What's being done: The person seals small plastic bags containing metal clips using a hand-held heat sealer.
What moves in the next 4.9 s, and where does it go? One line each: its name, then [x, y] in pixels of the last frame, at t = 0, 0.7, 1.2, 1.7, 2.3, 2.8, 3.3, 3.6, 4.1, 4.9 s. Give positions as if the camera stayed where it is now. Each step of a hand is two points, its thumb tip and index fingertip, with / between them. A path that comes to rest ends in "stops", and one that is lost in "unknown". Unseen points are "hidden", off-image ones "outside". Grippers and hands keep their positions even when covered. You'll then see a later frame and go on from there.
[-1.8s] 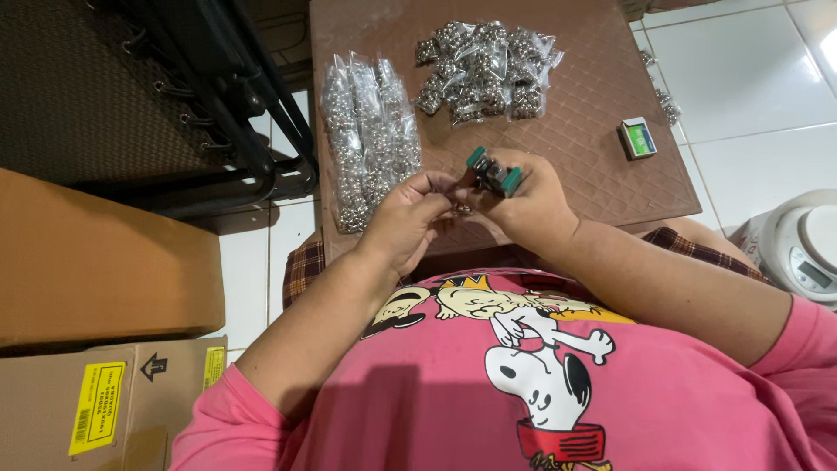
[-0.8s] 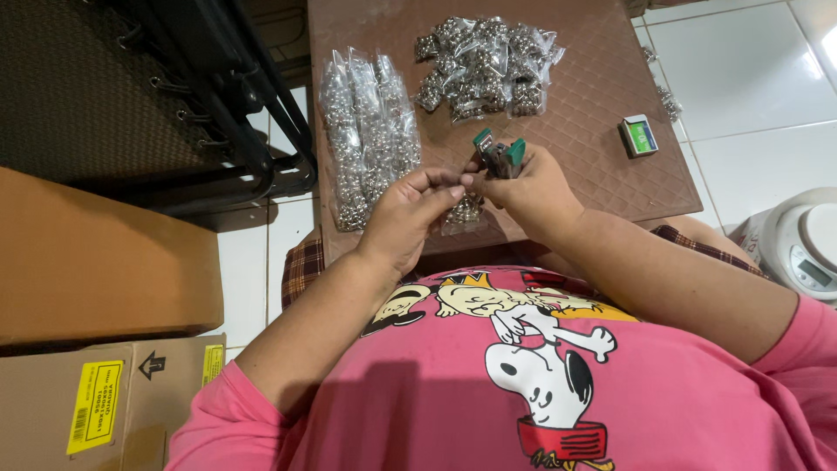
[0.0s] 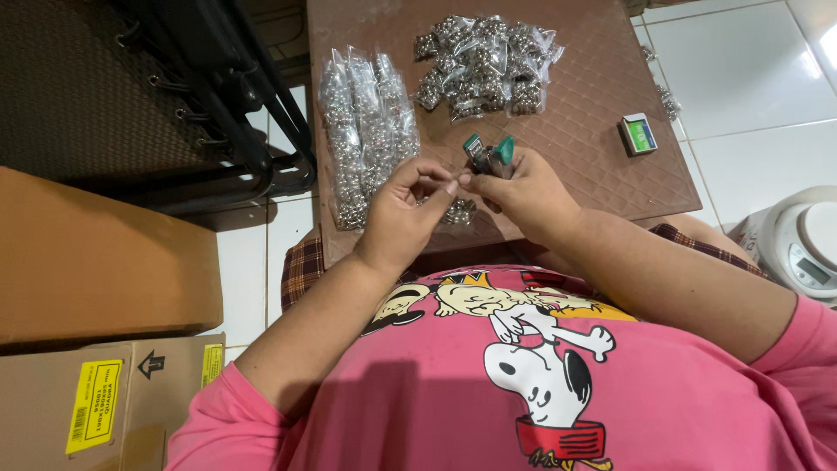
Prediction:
green and metal stapler: [488, 154] [488, 153] [485, 162] [484, 172] [485, 164] [480, 171] [479, 180] [485, 165] stops
left hand: [456, 186]/[450, 176] [452, 184]/[456, 175] [456, 189]/[454, 174] [450, 194]/[448, 179] [457, 197]/[452, 175] [458, 197]/[459, 188] [459, 199]/[462, 193] [455, 191]/[458, 186] stops
right hand: [461, 185]/[474, 188] [467, 184]/[478, 185] [455, 194]/[466, 185] [452, 195]/[459, 184] [461, 193]/[461, 175] [466, 202]/[459, 177] [468, 204]/[462, 185] [474, 194]/[465, 176] [460, 190]/[466, 183] [461, 200]/[459, 166]

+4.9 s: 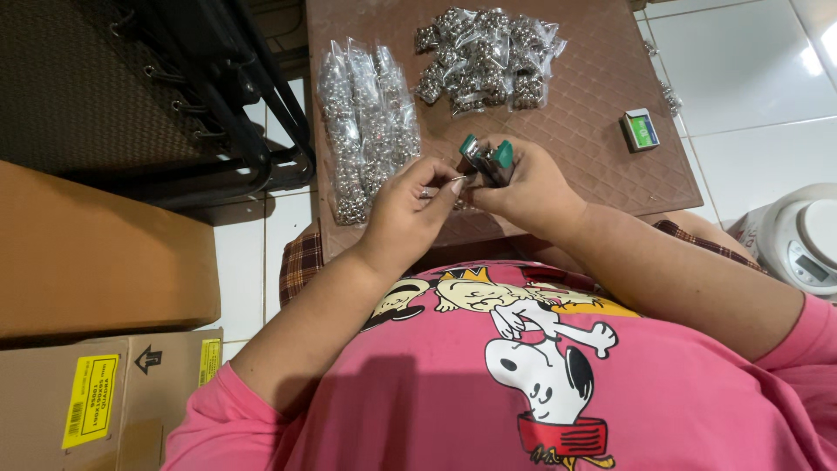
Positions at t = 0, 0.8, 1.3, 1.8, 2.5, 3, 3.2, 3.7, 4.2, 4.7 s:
left hand: [455, 183]/[456, 180] [462, 186]/[462, 183] [459, 185]/[459, 183] [460, 182]/[461, 181] [451, 185]/[453, 180] [449, 187]/[453, 178] [445, 188]/[454, 182] [452, 184]/[447, 163] [453, 181]/[453, 176] [454, 178]/[454, 174]
right hand: [463, 195]/[461, 160] [471, 199]/[464, 165] [467, 188]/[464, 166] [478, 188]/[468, 164] [469, 182]/[471, 167] [457, 188]/[457, 175] [466, 191]/[470, 184] [453, 191]/[461, 174] [457, 195]/[461, 178] [455, 191]/[458, 181]

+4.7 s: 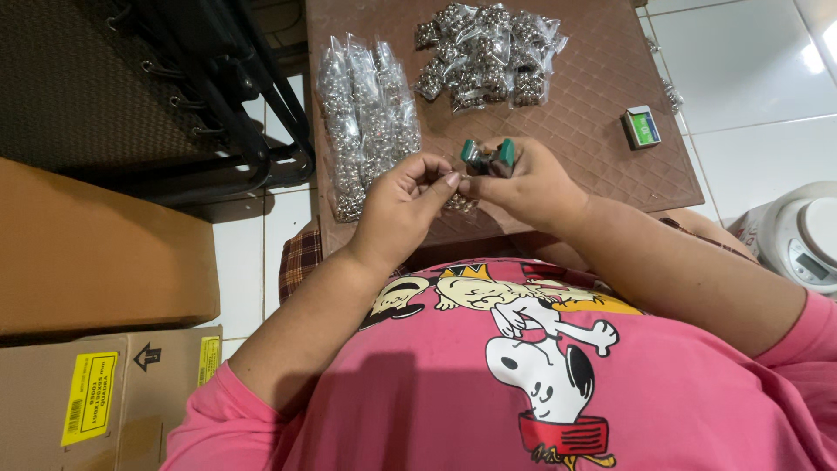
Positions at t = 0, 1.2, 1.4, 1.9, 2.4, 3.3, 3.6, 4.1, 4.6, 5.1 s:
green and metal stapler: [488, 158] [476, 193] [477, 194] [479, 194] [475, 194] [477, 165] [495, 116] [543, 2] [553, 25] [532, 92]
small plastic bag of metal clips: [456, 198] [435, 195] [435, 195] [441, 197] [437, 200] [440, 188] [456, 140] [521, 18] [519, 24] hidden
left hand: [455, 175]/[455, 171] [450, 181]/[451, 179] [455, 185]/[456, 179] [476, 217]/[463, 180] [476, 212]/[462, 184] [465, 200]/[449, 158] [448, 186]/[429, 135] [385, 157]/[378, 135] [354, 172]/[359, 156] [346, 193]/[351, 176]
right hand: [456, 188]/[459, 178] [476, 210]/[484, 185] [480, 211]/[488, 188] [480, 212]/[491, 185] [481, 208]/[488, 189] [441, 202]/[454, 187] [463, 146]/[477, 148] [510, 17]/[537, 29] [524, 37]/[539, 47] [504, 111]/[512, 109]

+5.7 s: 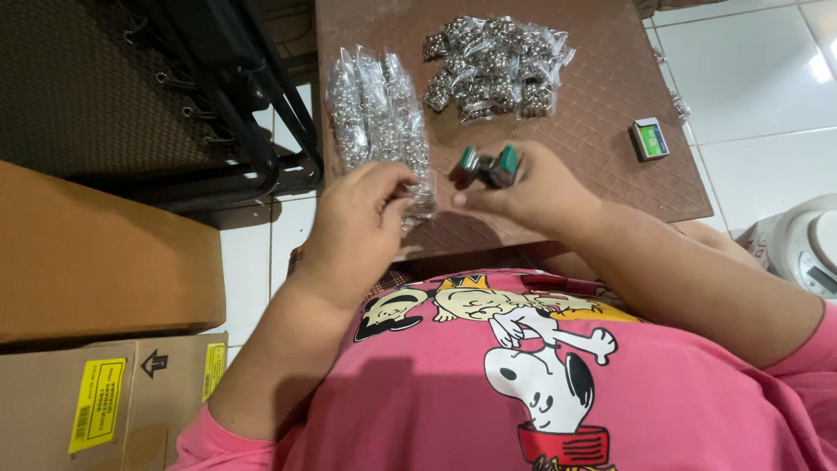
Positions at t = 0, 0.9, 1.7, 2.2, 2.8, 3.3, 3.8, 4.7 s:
green and metal stapler: [489, 166] [518, 177] [520, 171] [511, 180] [524, 162] [513, 174] [511, 176] [506, 170]
small plastic bag of metal clips: [409, 203] [457, 209] [468, 212] [463, 219] [463, 212] [467, 216] stops
left hand: [411, 200]/[416, 181] [471, 218]/[463, 188] [475, 203]/[473, 190] [465, 212]/[461, 192] [471, 188]/[469, 177] [463, 186]/[460, 178] [469, 197]/[467, 186] [465, 187]/[464, 174]
right hand: [465, 209]/[466, 178] [468, 207]/[475, 195] [464, 195]/[474, 180] [460, 202]/[468, 190] [468, 182]/[479, 172] [469, 191]/[470, 176] [471, 195]/[479, 194] [465, 189]/[479, 188]

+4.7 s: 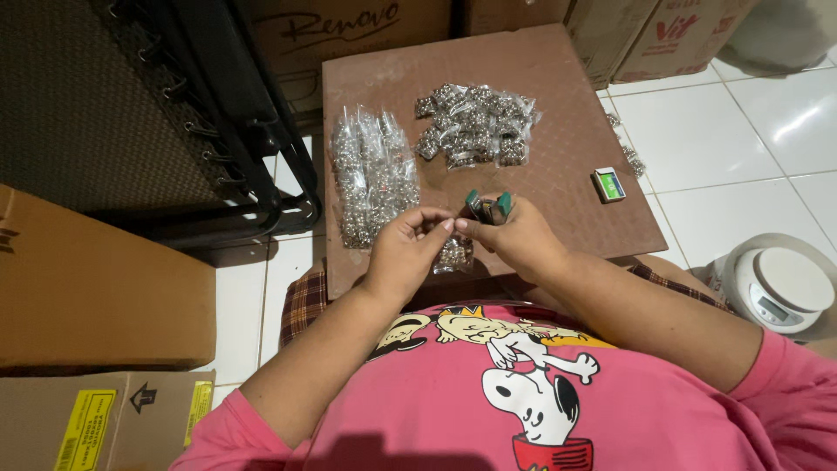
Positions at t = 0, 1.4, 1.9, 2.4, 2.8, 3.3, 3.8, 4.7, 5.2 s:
green and metal stapler: [488, 208] [493, 204] [494, 212] [492, 213] [486, 213] [494, 213] [490, 211] [504, 203] [481, 203]
small plastic bag of metal clips: [454, 250] [461, 249] [456, 258] [457, 254] [458, 251] [454, 254] [453, 258] [454, 233] [439, 228]
left hand: [453, 222]/[453, 211] [462, 234]/[459, 215] [453, 231]/[453, 218] [456, 233]/[454, 214] [454, 231]/[452, 219] [448, 234]/[448, 223] [443, 239]/[452, 234] [446, 222]/[447, 214] [436, 222]/[435, 221]
right hand: [453, 224]/[466, 224] [458, 217]/[471, 227] [454, 229]/[461, 222] [452, 234]/[462, 228] [460, 231]/[463, 223] [461, 236]/[461, 230] [459, 240]/[465, 238] [462, 227]/[466, 217] [480, 227]/[477, 198]

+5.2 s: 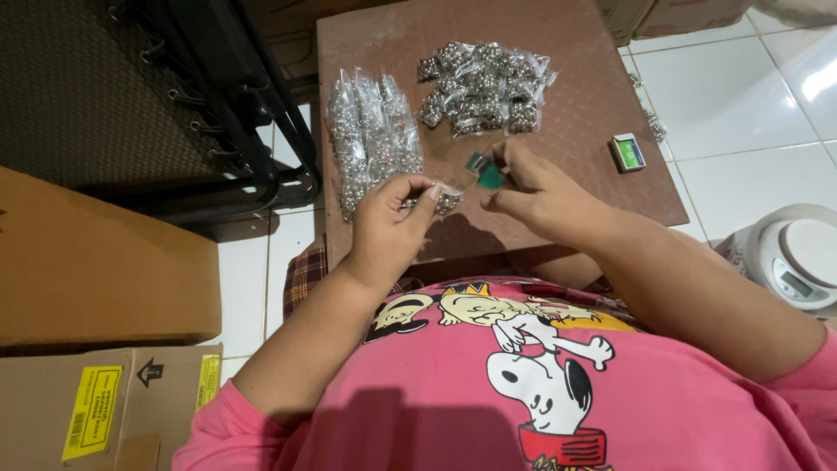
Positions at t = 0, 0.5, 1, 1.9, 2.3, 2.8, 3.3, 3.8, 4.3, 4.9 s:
green and metal stapler: [488, 173] [474, 209] [474, 215] [475, 217] [475, 202] [468, 183] [489, 104] [476, 112] [498, 143] [488, 180]
small plastic bag of metal clips: [442, 200] [437, 207] [443, 216] [446, 217] [436, 207] [441, 204] [458, 129] [449, 131] stops
small plastic bag of metal clips: hidden hidden hidden hidden hidden hidden hidden hidden [387, 194] [437, 212]
left hand: [439, 194]/[438, 193] [442, 197]/[443, 196] [451, 209]/[457, 201] [469, 232]/[463, 203] [464, 225]/[459, 189] [444, 200]/[440, 185] [383, 200]/[382, 184] [395, 201]/[389, 181] [396, 199]/[395, 198] [437, 189]/[426, 189]
right hand: [487, 199]/[484, 168] [475, 227]/[481, 201] [475, 232]/[478, 207] [479, 234]/[481, 212] [482, 219]/[481, 193] [456, 212]/[463, 202] [471, 128]/[478, 120] [463, 132]/[472, 121] [477, 164]/[484, 164] [444, 209]/[460, 198]

